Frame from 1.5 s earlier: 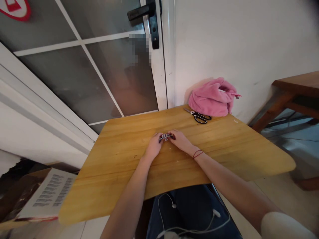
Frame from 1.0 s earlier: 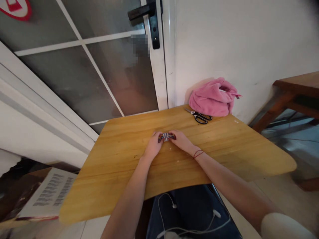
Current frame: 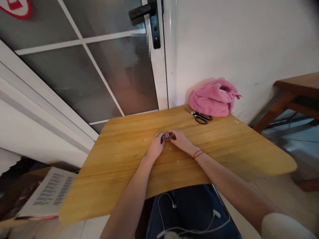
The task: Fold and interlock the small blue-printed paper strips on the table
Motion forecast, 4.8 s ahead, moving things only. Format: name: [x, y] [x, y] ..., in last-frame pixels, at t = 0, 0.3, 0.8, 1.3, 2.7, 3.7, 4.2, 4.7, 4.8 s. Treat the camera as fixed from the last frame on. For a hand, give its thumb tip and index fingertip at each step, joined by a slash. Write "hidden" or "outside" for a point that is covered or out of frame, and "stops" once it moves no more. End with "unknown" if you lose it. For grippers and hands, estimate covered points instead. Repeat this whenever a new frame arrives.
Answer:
right hand: [170, 138]/[167, 134] [167, 135]/[167, 136] [169, 134]/[170, 136] [167, 135]/[169, 136] [177, 133]/[174, 133] [172, 134]/[169, 135] [176, 134]/[172, 133] stops

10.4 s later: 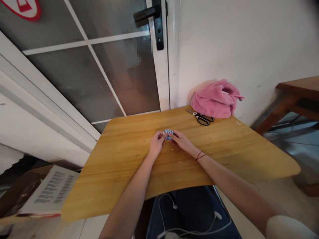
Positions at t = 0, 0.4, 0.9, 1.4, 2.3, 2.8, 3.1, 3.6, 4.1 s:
bunch of blue-printed paper strips: [168, 135] [169, 135] [169, 138] [169, 138] [168, 139] [169, 138] [168, 139] [167, 141] [168, 138]
left hand: [167, 133]/[165, 137] [169, 133]/[167, 134] [168, 133]/[167, 135] [167, 132]/[166, 131] [165, 132]/[164, 134] [166, 133]/[165, 132] [165, 132]/[166, 129] [166, 133]/[166, 130] [161, 129]/[165, 128]
right hand: [169, 134]/[171, 137] [170, 133]/[171, 137] [169, 134]/[169, 140] [167, 136]/[171, 142] [167, 137]/[171, 143] [168, 135]/[171, 142] [167, 136]/[171, 143] [166, 139]/[170, 145] [167, 135]/[170, 142]

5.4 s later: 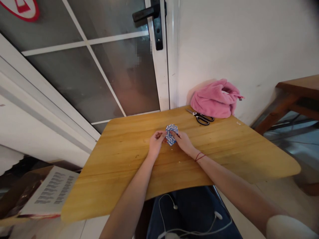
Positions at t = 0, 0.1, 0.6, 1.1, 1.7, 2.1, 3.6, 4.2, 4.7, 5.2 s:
bunch of blue-printed paper strips: [171, 134] [171, 134] [172, 134] [171, 134] [173, 132] [174, 132] [166, 139] [166, 138] [167, 139] [170, 136]
left hand: [166, 133]/[166, 134] [167, 133]/[166, 135] [167, 133]/[166, 135] [168, 133]/[167, 135] [173, 136]/[171, 139] [175, 138]/[173, 138] [164, 133]/[165, 133] [164, 134]/[165, 134] [165, 135]/[167, 137] [168, 135]/[168, 133]
right hand: [171, 132]/[171, 138] [171, 131]/[171, 138] [171, 131]/[171, 138] [171, 131]/[171, 138] [174, 129]/[173, 135] [175, 129]/[174, 135] [166, 141]/[167, 145] [165, 139]/[168, 145] [167, 137]/[171, 145] [169, 133]/[172, 143]

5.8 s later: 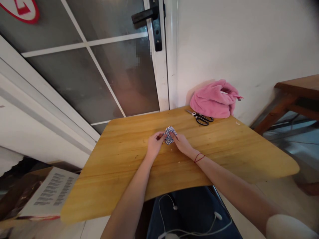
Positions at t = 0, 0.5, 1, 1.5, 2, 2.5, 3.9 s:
bunch of blue-printed paper strips: [170, 135] [170, 133] [171, 132] [174, 132] [174, 130] [167, 142] [169, 139]
left hand: [168, 135]/[168, 134] [169, 135]/[168, 135] [170, 135]/[169, 138] [172, 137]/[170, 138] [161, 131]/[161, 131] [167, 137]/[167, 137] [167, 137]/[167, 137]
right hand: [170, 132]/[169, 140] [171, 132]/[170, 139] [173, 131]/[171, 137] [175, 129]/[174, 137] [175, 128]/[178, 138] [169, 141]/[170, 147] [168, 137]/[166, 146]

